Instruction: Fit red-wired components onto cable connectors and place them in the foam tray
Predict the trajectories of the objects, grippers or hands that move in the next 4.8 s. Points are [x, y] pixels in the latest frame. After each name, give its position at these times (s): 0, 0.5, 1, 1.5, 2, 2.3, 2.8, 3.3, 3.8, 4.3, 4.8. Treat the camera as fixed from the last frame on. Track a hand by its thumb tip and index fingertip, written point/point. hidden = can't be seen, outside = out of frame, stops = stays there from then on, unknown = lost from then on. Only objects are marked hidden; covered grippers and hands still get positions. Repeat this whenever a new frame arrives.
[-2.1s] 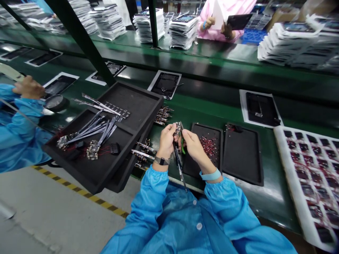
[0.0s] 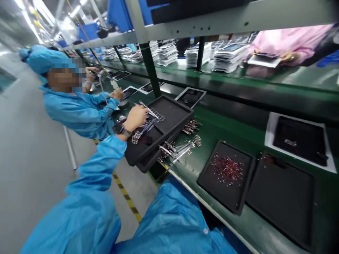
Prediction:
green-handled cutters: hidden hidden hidden [207, 173] [205, 170] [204, 169] [206, 168] [206, 172] [203, 163] [203, 161] [203, 161]
connector board strip with ribbon cables: [156, 114] [161, 114] [187, 95] [197, 145] [198, 143] [197, 143] [198, 142] [201, 142] [197, 142] stops
left hand: [148, 117]/[151, 114] [158, 112]/[159, 114] [182, 89]/[184, 81] [194, 137]/[193, 131] [195, 137]/[193, 131] [194, 137]/[192, 130] [196, 138]/[193, 132] [201, 143]/[200, 150] [197, 143]/[196, 149] [198, 146]/[198, 151] [197, 147]/[196, 153]

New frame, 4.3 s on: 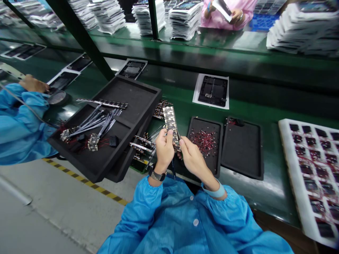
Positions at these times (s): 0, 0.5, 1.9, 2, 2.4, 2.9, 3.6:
green-handled cutters: [180, 143] [179, 143] [180, 142] [181, 141] [181, 134] [184, 131] [186, 133]
connector board strip with ribbon cables: [172, 127] [170, 128] [174, 128] [174, 128] [177, 119] [179, 114] [183, 116]
left hand: [171, 130]/[172, 134] [171, 131]/[172, 137] [174, 130]/[174, 135] [174, 129]/[174, 135] [174, 129]/[170, 127] [179, 113]/[180, 115] [185, 115]/[182, 121]
right hand: [179, 141]/[173, 143] [179, 141]/[173, 146] [180, 131]/[174, 131] [180, 130]/[174, 130] [181, 127]/[175, 124] [185, 123]/[179, 118] [187, 120]/[178, 118]

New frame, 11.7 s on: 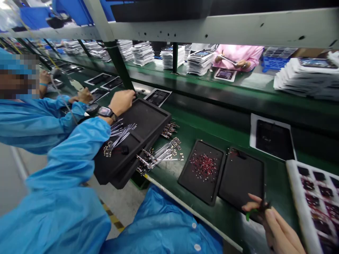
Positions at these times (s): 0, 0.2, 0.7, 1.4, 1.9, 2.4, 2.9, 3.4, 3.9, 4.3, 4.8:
green-handled cutters: [258, 210] [244, 192] [184, 176] [181, 168] stops
connector board strip with ribbon cables: [132, 95] [137, 83] [172, 153] [173, 149] stops
left hand: [137, 98]/[135, 98] [142, 95]/[138, 81] [175, 150]/[171, 143] [173, 145]/[171, 141] [173, 146]/[172, 145] [171, 146]/[171, 145] [172, 147]/[171, 145] [172, 146]/[171, 145] [173, 147]/[173, 147] [174, 149]/[174, 148] [172, 147]/[173, 149]
right hand: [264, 207]/[248, 205] [247, 194]/[234, 187] [185, 171]/[179, 173] [181, 167]/[176, 171] [181, 168]/[176, 167] [180, 168]/[175, 167] [180, 168]/[174, 167] [180, 167]/[175, 173] [180, 163]/[177, 170] [180, 161]/[177, 169] [181, 160]/[177, 158]

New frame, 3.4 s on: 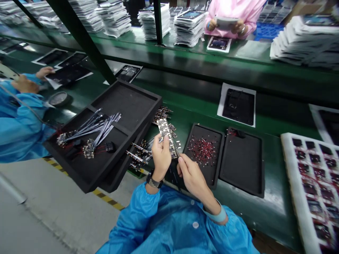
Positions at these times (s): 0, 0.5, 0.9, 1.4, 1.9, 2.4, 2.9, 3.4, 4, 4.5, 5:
green-handled cutters: [179, 158] [181, 159] [179, 156] [180, 157] [178, 154] [177, 159] [179, 147] [179, 145] [180, 148] [181, 140] [185, 138]
connector board strip with ribbon cables: [167, 138] [169, 138] [170, 138] [168, 138] [168, 138] [170, 138] [171, 139] [172, 140] [173, 137] [176, 128] [176, 122]
left hand: [167, 136]/[167, 134] [169, 136]/[169, 136] [171, 138]/[170, 137] [168, 136]/[169, 137] [169, 137]/[169, 138] [169, 135]/[169, 140] [172, 138]/[172, 142] [173, 139]/[173, 142] [174, 136]/[174, 141] [173, 133]/[171, 130] [175, 116]/[176, 118]
right hand: [179, 158]/[174, 164] [179, 153]/[176, 161] [178, 150]/[176, 160] [180, 149]/[175, 147] [177, 151]/[172, 150] [177, 150]/[172, 148] [179, 143]/[176, 138] [180, 142]/[176, 139] [179, 138]/[176, 136] [182, 135]/[180, 130] [185, 131]/[182, 126]

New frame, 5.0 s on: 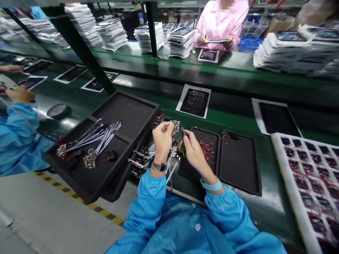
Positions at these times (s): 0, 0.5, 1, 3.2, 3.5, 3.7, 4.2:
green-handled cutters: [183, 143] [186, 143] [187, 143] hidden outside [283, 180] hidden
left hand: [174, 122]/[174, 124] [178, 128]/[179, 129] [176, 130]/[177, 131] [158, 168]/[160, 155] [164, 166]/[165, 158] [169, 162]/[170, 155] [166, 162]/[169, 160]

